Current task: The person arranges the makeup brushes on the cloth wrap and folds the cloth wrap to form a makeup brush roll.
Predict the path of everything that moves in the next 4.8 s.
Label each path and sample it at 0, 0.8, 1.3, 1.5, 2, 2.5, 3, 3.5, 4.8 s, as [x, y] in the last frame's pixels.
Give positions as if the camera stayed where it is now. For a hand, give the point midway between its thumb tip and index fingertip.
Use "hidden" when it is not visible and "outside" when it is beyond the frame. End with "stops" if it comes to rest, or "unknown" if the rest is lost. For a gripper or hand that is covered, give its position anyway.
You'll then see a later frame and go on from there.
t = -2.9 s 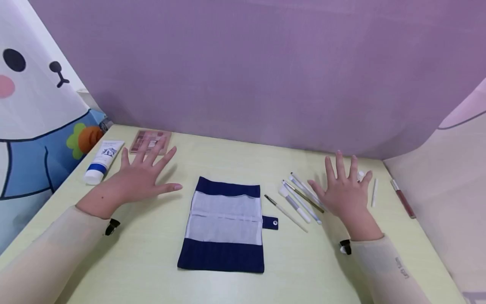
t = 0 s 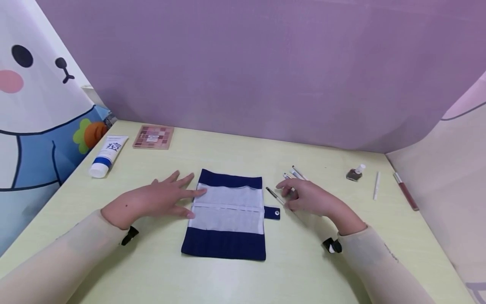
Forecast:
cream brush with dark tip: [283, 203] [283, 199] [275, 187] [261, 183] [227, 172] [214, 174] [210, 182] [208, 191] [204, 209]
right hand: [280, 197] [279, 198] [272, 182] [258, 173] [228, 159] [215, 165] [211, 169] [208, 175] [202, 193]

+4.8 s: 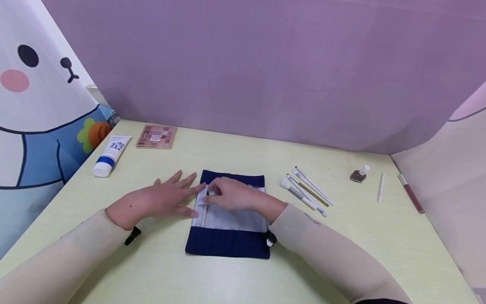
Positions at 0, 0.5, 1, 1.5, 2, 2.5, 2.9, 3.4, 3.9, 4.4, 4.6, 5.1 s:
thick white fluffy brush: [299, 193] [299, 193] [299, 193] [299, 193] [299, 193] [294, 191] [292, 189] [264, 181] [235, 178] [227, 181] [226, 182] [223, 193]
right hand: [204, 193] [250, 168] [291, 169] [293, 183] [291, 190] [289, 190] [284, 182] [259, 172] [234, 167] [226, 171] [225, 173] [220, 182]

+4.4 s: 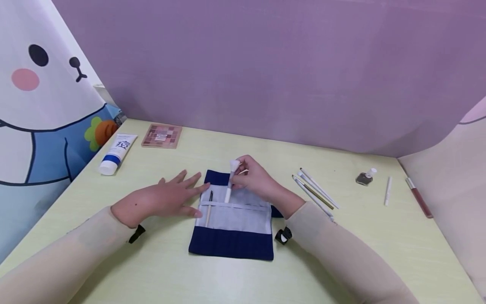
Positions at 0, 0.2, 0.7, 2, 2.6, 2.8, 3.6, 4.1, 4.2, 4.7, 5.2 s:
thick white fluffy brush: [231, 182] [230, 182] [227, 193] [225, 213] stops
white brush with pale blue end: [313, 198] [313, 198] [313, 198] [313, 198] [313, 198] [313, 198] [313, 198] [310, 196] [309, 196] [308, 195] [301, 189]
right hand: [230, 172] [229, 174] [224, 182] [234, 180] [289, 169] [298, 174] [301, 191] [299, 193] [298, 193] [297, 191] [290, 177]

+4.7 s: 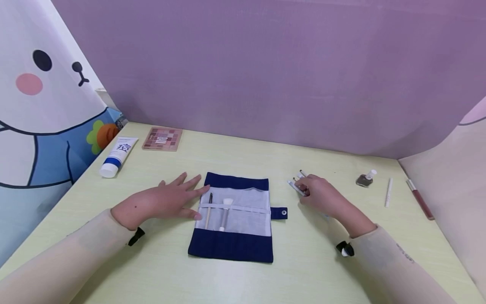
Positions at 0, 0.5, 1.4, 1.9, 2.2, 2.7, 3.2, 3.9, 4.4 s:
white brush with pale blue end: [306, 196] [300, 189] [249, 177] [241, 190] [240, 197] [237, 206] [234, 212] stops
right hand: [297, 193] [290, 179] [251, 167] [243, 174] [239, 179] [238, 187] [238, 191] [290, 159] [305, 175]

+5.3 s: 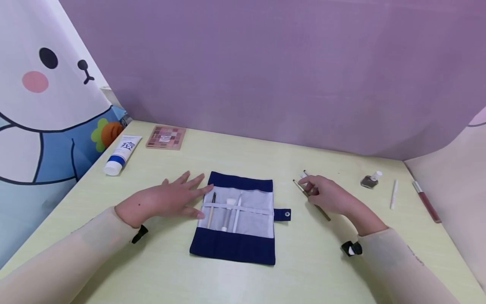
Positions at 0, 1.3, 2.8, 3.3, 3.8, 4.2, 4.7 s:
thin gold brush: [312, 200] [288, 183] [251, 200] [251, 206] [251, 214] stops
right hand: [302, 192] [281, 174] [250, 180] [251, 186] [250, 195] [251, 191] [288, 157]

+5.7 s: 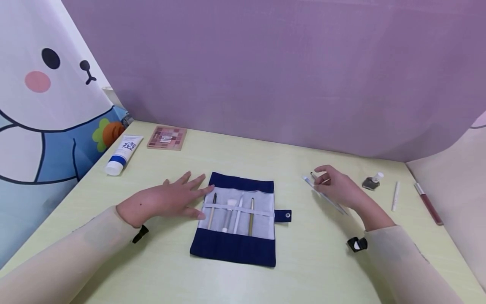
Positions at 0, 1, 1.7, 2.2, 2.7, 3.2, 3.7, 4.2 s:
slim white tapered brush: [323, 195] [319, 194] [302, 180] [272, 180] [264, 185] [259, 203] [258, 217] [258, 216]
right hand: [313, 178] [305, 187] [298, 165] [276, 166] [266, 169] [257, 187] [256, 199] [272, 172]

